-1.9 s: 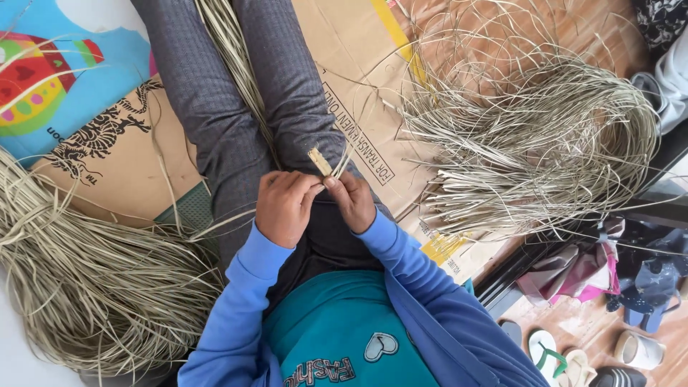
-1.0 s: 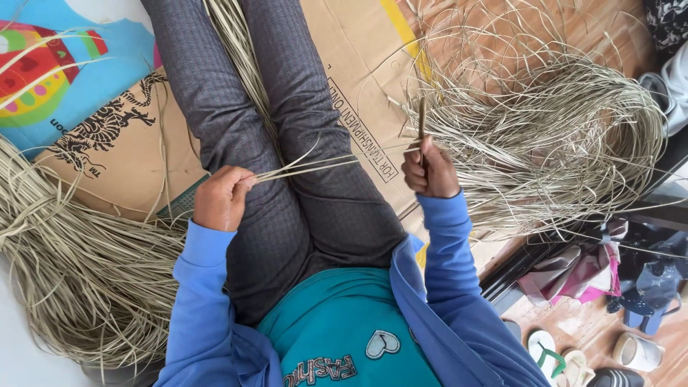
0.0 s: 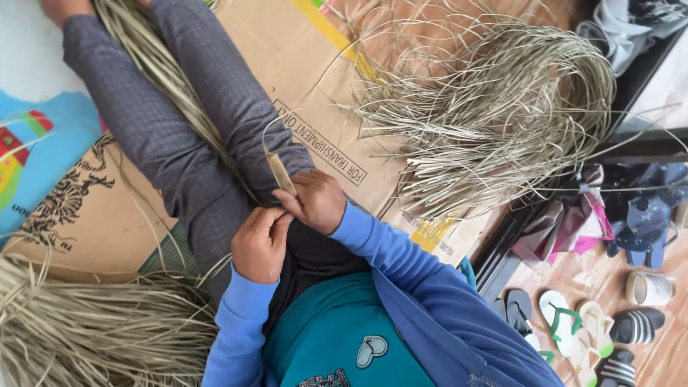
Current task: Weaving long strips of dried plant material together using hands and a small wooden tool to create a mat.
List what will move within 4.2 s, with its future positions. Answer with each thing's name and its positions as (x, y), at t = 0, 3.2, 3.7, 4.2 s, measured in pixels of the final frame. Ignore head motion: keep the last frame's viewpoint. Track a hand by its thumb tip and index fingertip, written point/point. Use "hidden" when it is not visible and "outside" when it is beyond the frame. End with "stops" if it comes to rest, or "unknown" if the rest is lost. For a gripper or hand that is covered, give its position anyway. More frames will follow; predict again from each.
small flat wooden tool: (284, 181) (254, 115) (373, 94) (398, 90)
few thin dried plant strips: (282, 211) (268, 180) (266, 153) (266, 198)
right hand: (276, 193)/(297, 201) (263, 130)/(271, 133) (374, 91)/(374, 107) (395, 85)/(374, 113)

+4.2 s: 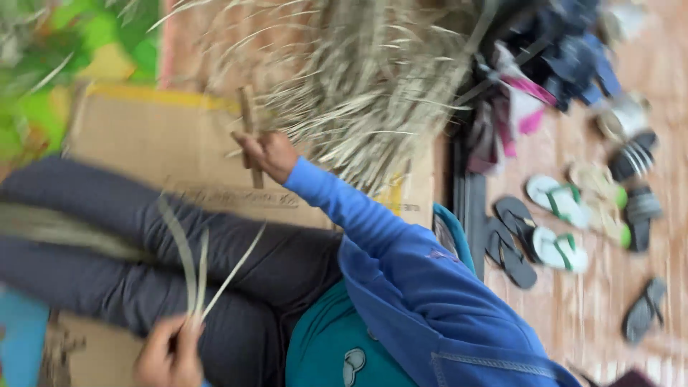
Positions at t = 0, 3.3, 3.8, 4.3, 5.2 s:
small flat wooden tool: (252, 138) (252, 127) (194, 235) (218, 240) (251, 167)
few thin dried plant strips: (196, 306) (187, 227) (153, 268) (192, 265) (154, 306)
right hand: (242, 138)/(249, 168) (251, 134)/(249, 131) (208, 242)/(212, 238) (230, 252)/(235, 244) (253, 169)/(272, 187)

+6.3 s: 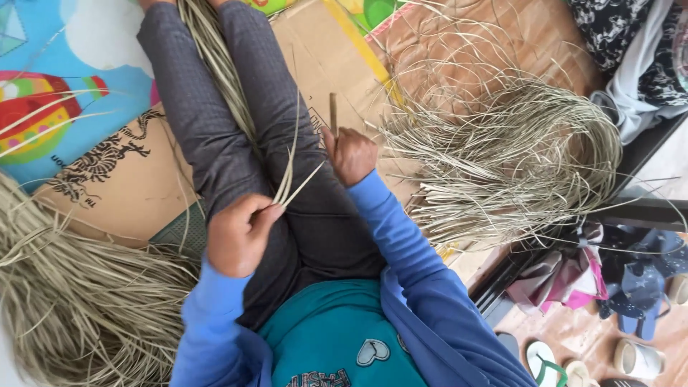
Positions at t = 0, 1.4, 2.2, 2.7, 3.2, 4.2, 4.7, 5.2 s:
small flat wooden tool: (334, 124) (318, 184) (367, 130) (300, 197) (314, 136) (384, 118) (350, 166) (278, 189)
few thin dried plant strips: (279, 202) (294, 213) (266, 224) (294, 220) (288, 233) (223, 266) (239, 203) (273, 199)
left hand: (286, 209)/(273, 212) (296, 213)/(293, 216) (265, 229)/(263, 237) (296, 224)/(293, 225) (286, 229)/(281, 245) (206, 271)/(212, 271) (239, 204)/(240, 207) (267, 202)/(271, 205)
right hand: (320, 129)/(338, 143) (307, 186)/(298, 204) (351, 128)/(352, 151) (279, 202)/(294, 208) (301, 144)/(322, 156) (377, 118)/(381, 139) (343, 155)/(334, 162) (286, 201)/(298, 202)

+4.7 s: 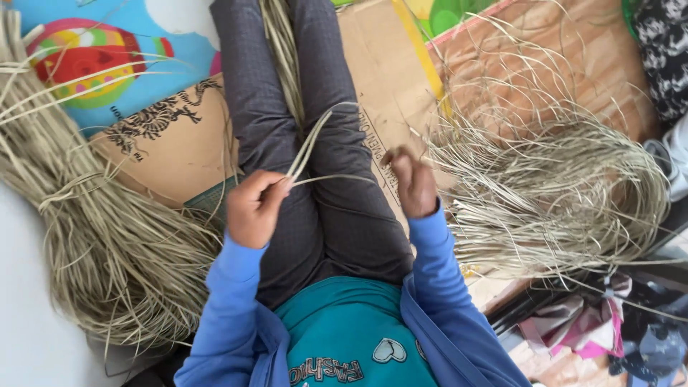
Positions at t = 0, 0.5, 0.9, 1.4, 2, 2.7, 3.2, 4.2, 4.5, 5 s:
small flat wooden tool: (400, 167) (323, 175) (329, 178) (450, 163) (325, 170) (328, 173) (447, 176) (357, 176) (364, 166) (347, 177)
few thin dried plant strips: (290, 181) (319, 184) (321, 187) (256, 169) (314, 176) (326, 181) (277, 163) (323, 188) (334, 190) (323, 186)
left hand: (291, 182)/(290, 185) (315, 186)/(318, 189) (312, 185)/(312, 193) (247, 170)/(246, 175) (309, 177)/(310, 180) (318, 180)/(317, 186) (269, 164)/(270, 170) (319, 191)/(316, 189) (322, 205)/(322, 203) (317, 180)/(317, 174)
right hand: (396, 155)/(383, 160) (330, 189)/(338, 192) (339, 175)/(348, 208) (465, 162)/(449, 196) (332, 181)/(331, 199) (337, 174)/(344, 206) (450, 176)/(443, 209) (326, 182)/(319, 187) (344, 170)/(333, 176) (325, 188)/(321, 196)

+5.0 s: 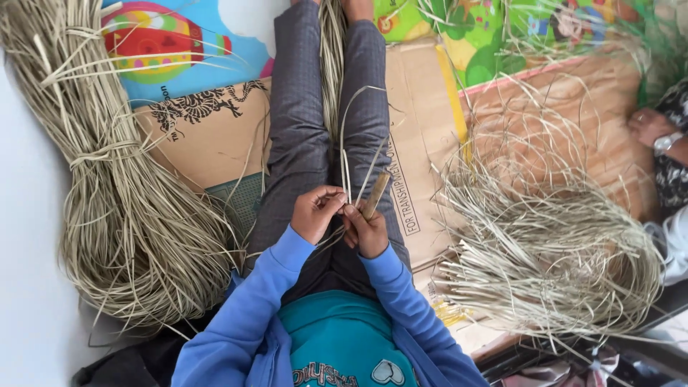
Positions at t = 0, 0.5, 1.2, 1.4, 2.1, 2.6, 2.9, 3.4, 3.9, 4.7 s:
small flat wooden tool: (373, 200) (360, 203) (351, 207) (352, 207) (366, 203) (359, 202) (367, 206) (402, 203) (386, 200) (373, 201)
few thin dried plant strips: (349, 204) (334, 204) (326, 213) (328, 216) (344, 207) (336, 206) (341, 208) (366, 206) (362, 212) (350, 217)
left hand: (344, 197)/(345, 192) (316, 149)/(317, 144) (275, 85)/(275, 76) (263, 75)/(263, 66) (233, 55)/(214, 25) (329, 161)/(326, 158) (306, 112)/(301, 107) (364, 200)/(354, 197) (356, 202)/(355, 198) (346, 196)/(345, 197)
right hand: (351, 206)/(345, 213) (340, 216)/(333, 221) (337, 226)/(332, 231) (338, 226)/(334, 232) (349, 218)/(343, 222) (340, 218)/(336, 224) (349, 222)/(343, 227) (375, 206)/(369, 213) (365, 207)/(362, 217) (353, 215)/(350, 227)

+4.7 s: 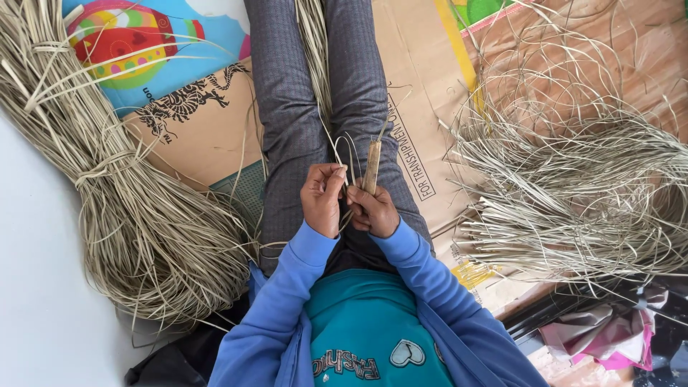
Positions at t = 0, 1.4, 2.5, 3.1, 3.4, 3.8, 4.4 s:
small flat wooden tool: (371, 172) (372, 180) (377, 183) (378, 195) (385, 192) (364, 192) (356, 200)
few thin dried plant strips: (349, 191) (344, 201) (346, 206) (341, 211) (351, 201) (344, 205) (331, 212)
left hand: (342, 170)/(342, 171) (293, 116)/(297, 117) (328, 167)/(326, 167) (252, 116)/(258, 117) (287, 155)/(285, 169) (327, 205)/(346, 199) (289, 141)/(288, 141)
right hand: (352, 189)/(351, 202) (352, 198)/(351, 212) (358, 203)/(356, 219) (357, 216)/(355, 230) (361, 205)/(356, 219) (347, 209)/(342, 218) (338, 216)/(336, 225)

